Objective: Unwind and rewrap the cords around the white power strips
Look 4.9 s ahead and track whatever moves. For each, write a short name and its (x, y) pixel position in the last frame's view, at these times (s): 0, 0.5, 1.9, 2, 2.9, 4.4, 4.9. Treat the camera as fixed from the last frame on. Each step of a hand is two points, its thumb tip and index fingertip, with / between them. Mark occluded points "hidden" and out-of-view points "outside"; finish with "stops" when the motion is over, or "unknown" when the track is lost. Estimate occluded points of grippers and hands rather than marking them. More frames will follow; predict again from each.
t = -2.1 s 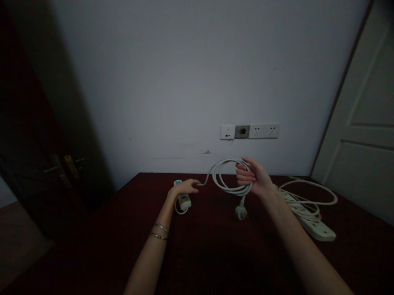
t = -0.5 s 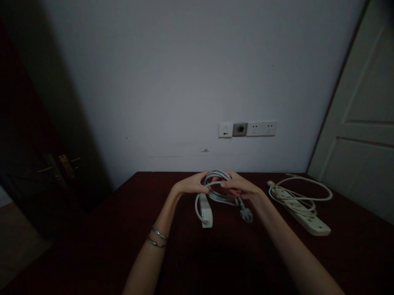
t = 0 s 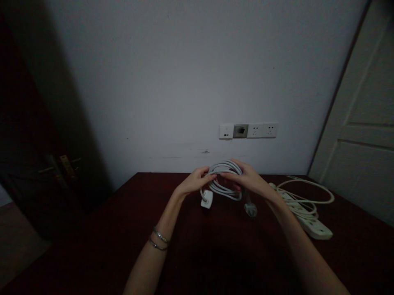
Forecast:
white power strip with blue sockets and grey-white cord: (207, 197) (209, 218) (203, 197) (202, 194) (199, 220) (195, 243) (197, 221)
left hand: (217, 177)/(220, 177) (211, 164)/(210, 154) (199, 152)/(197, 164) (194, 151)/(194, 164) (202, 160)/(206, 167) (190, 153)/(188, 164) (183, 146)/(183, 164)
right hand: (222, 175)/(221, 170) (213, 145)/(212, 143) (211, 155)/(213, 153) (207, 162)/(211, 159) (210, 171)/(211, 159) (205, 164)/(210, 174) (204, 179)/(208, 179)

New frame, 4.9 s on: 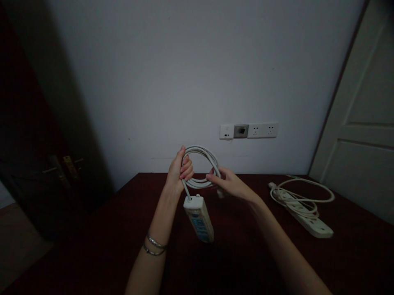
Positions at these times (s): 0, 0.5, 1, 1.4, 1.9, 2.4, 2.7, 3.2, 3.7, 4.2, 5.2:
white power strip with blue sockets and grey-white cord: (199, 219) (205, 212) (208, 213) (208, 214) (210, 219) (198, 205) (203, 197) (211, 183) (216, 174) (220, 185) (223, 187)
left hand: (185, 146)/(185, 163) (182, 149)/(184, 164) (190, 152)/(194, 159) (192, 154)/(196, 162) (204, 157)/(205, 166) (184, 154)/(204, 161) (192, 193)/(205, 180) (209, 170)/(206, 166) (207, 171)/(210, 169) (210, 168)/(210, 168) (220, 181)/(224, 189)
right hand: (206, 177)/(210, 178) (203, 170)/(206, 171) (209, 167)/(208, 172) (205, 172)/(207, 172) (212, 160)/(215, 169) (220, 141)/(226, 151) (228, 133)/(232, 145) (231, 156)/(231, 164) unknown

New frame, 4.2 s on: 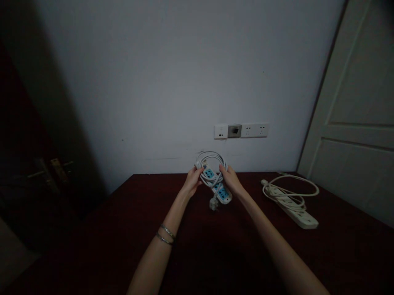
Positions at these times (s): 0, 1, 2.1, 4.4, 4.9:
white power strip with blue sockets and grey-white cord: (215, 184) (219, 185) (256, 199) (376, 238) (365, 238)
left hand: (206, 168)/(206, 168) (216, 180)/(219, 188) (245, 198)/(245, 203) (217, 191)/(219, 192) (217, 192)/(220, 192)
right hand: (220, 165)/(220, 166) (221, 176)/(218, 180) (250, 193)/(247, 198) (359, 225)/(373, 239) (356, 209)/(376, 209)

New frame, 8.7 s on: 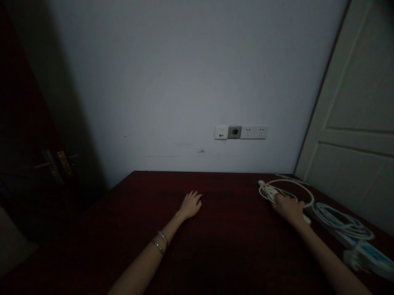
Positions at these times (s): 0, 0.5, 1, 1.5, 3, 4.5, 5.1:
white power strip with red switch and cream cord: (287, 207) (267, 189) (224, 193) (214, 198) (217, 211) (215, 215) (215, 215)
left hand: (201, 202)/(202, 196) (207, 193)/(208, 195) (200, 181)/(205, 181) (200, 185)/(201, 185) (195, 182)/(195, 182) (180, 133)/(184, 133) (127, 99)/(136, 102)
right hand: (276, 202)/(278, 200) (258, 189)/(258, 178) (221, 199)/(217, 183) (211, 205)/(208, 191) (227, 180)/(224, 180) (225, 181)/(223, 185) (251, 178)/(250, 180)

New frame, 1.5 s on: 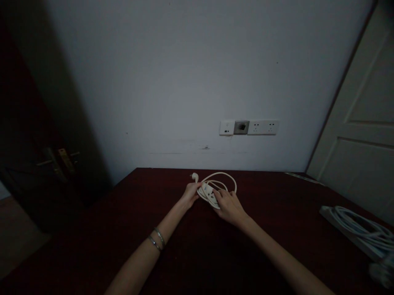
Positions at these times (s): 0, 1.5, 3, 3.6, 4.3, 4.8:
white power strip with red switch and cream cord: (219, 199) (223, 214) (222, 226) stops
left hand: (203, 184)/(205, 184) (199, 182)/(199, 182) (181, 129)/(185, 129) (121, 91)/(131, 93) (145, 102)/(150, 106) (179, 141)/(183, 141)
right hand: (215, 206)/(213, 191) (233, 180)/(229, 179) (231, 182)/(229, 185) (260, 177)/(258, 179) (259, 183)/(261, 177) (218, 213)/(225, 207)

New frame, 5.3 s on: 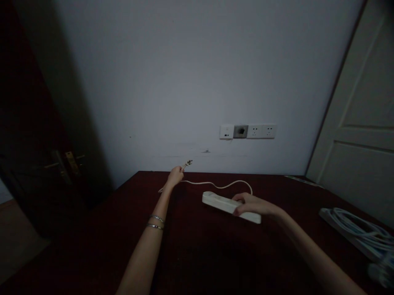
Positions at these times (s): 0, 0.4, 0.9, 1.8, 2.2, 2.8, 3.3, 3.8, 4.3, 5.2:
white power strip with red switch and cream cord: (231, 207) (246, 173) (243, 165) (226, 164) (226, 164) (216, 170) (221, 174) (228, 163) (229, 167) (234, 199)
left hand: (183, 171)/(184, 173) (186, 188)/(186, 190) (184, 194)/(184, 194) (225, 183)/(228, 178) (224, 168)/(225, 174) (216, 164)/(217, 171) (211, 168)/(214, 175) (222, 184)/(223, 186) (208, 180)/(210, 182) (212, 178)/(210, 181)
right hand: (236, 214)/(232, 207) (251, 179)/(237, 172) (245, 170)/(236, 165) (232, 177)/(233, 162) (236, 174)/(233, 166) (224, 184)/(222, 171) (224, 183)/(217, 175) (232, 174)/(235, 167) (241, 179)/(237, 174) (248, 205)/(232, 198)

